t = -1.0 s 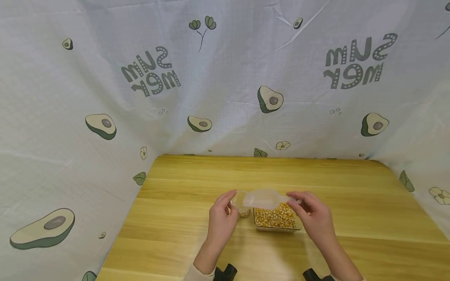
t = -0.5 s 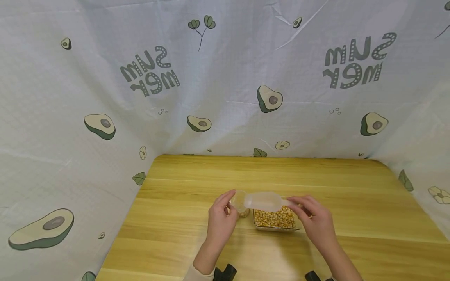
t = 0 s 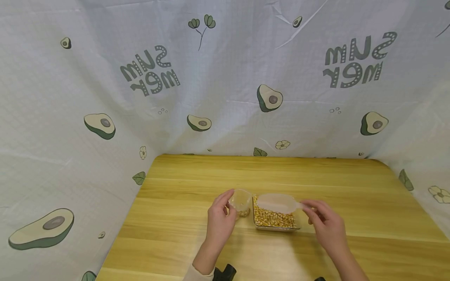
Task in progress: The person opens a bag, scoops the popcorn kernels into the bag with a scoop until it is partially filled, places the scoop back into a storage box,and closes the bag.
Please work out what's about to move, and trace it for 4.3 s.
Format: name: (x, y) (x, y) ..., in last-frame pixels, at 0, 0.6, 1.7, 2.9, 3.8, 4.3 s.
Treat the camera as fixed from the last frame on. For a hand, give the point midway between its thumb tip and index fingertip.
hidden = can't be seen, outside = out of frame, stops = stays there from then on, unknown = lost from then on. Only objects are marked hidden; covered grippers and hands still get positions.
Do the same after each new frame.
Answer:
translucent plastic scoop: (281, 203) (291, 211) (288, 214) (284, 213) stops
right hand: (313, 208) (324, 214) (314, 220) (309, 218) (314, 220) (317, 219)

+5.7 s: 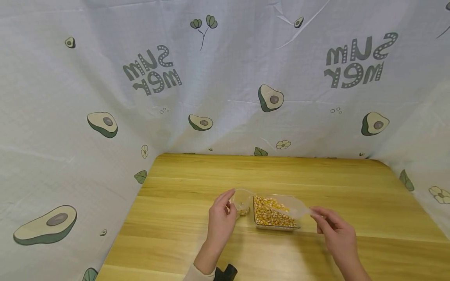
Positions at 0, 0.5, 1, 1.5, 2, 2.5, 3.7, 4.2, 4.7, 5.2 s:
translucent plastic scoop: (290, 206) (284, 202) (267, 199) (263, 199) (262, 199) (262, 199) (285, 207) (290, 213) (296, 211) (293, 210)
right hand: (323, 214) (317, 208) (301, 204) (295, 201) (292, 198) (292, 198) (318, 215) (321, 218) (325, 215) (319, 215)

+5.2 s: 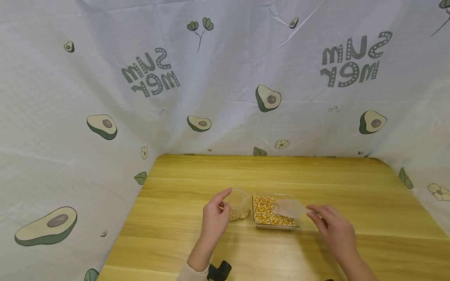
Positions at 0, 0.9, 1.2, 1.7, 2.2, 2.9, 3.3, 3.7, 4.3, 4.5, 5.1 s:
translucent plastic scoop: (290, 208) (284, 208) (282, 207) (282, 208) (282, 209) (283, 210) (282, 210) (284, 208) (288, 204) (287, 202) (274, 197)
right hand: (316, 213) (309, 213) (306, 212) (307, 212) (311, 213) (311, 215) (310, 215) (313, 213) (318, 208) (317, 205) (305, 198)

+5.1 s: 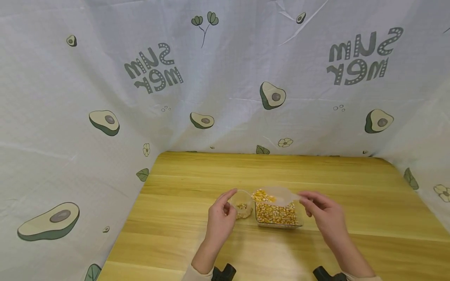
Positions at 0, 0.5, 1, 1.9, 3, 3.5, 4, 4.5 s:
translucent plastic scoop: (277, 196) (268, 196) (265, 196) (263, 196) (264, 199) (267, 201) (276, 204) (286, 209)
right hand: (309, 198) (299, 195) (297, 193) (295, 191) (296, 201) (297, 205) (307, 209) (317, 214)

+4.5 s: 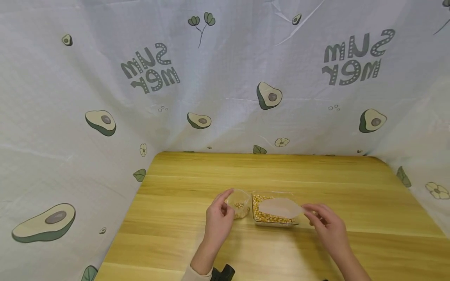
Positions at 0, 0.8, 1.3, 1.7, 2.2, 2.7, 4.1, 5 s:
translucent plastic scoop: (283, 208) (298, 213) (296, 213) (287, 214) (281, 213) (281, 212) (282, 211) (287, 206)
right hand: (314, 212) (330, 215) (325, 214) (313, 216) (306, 219) (306, 218) (311, 218) (319, 212)

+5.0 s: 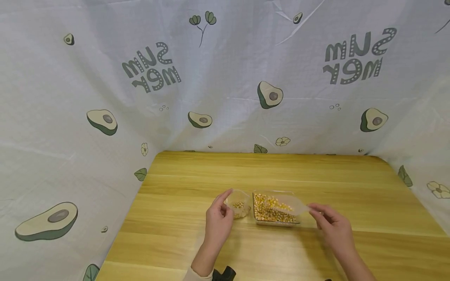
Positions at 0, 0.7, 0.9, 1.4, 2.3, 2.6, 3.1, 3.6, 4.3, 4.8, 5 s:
translucent plastic scoop: (288, 205) (283, 198) (278, 196) (270, 195) (260, 196) (260, 196) (259, 196) (259, 198) (261, 200) (266, 200) (272, 201)
right hand: (320, 211) (314, 200) (310, 198) (300, 196) (289, 191) (287, 189) (287, 192) (289, 198) (291, 201) (296, 204) (302, 204)

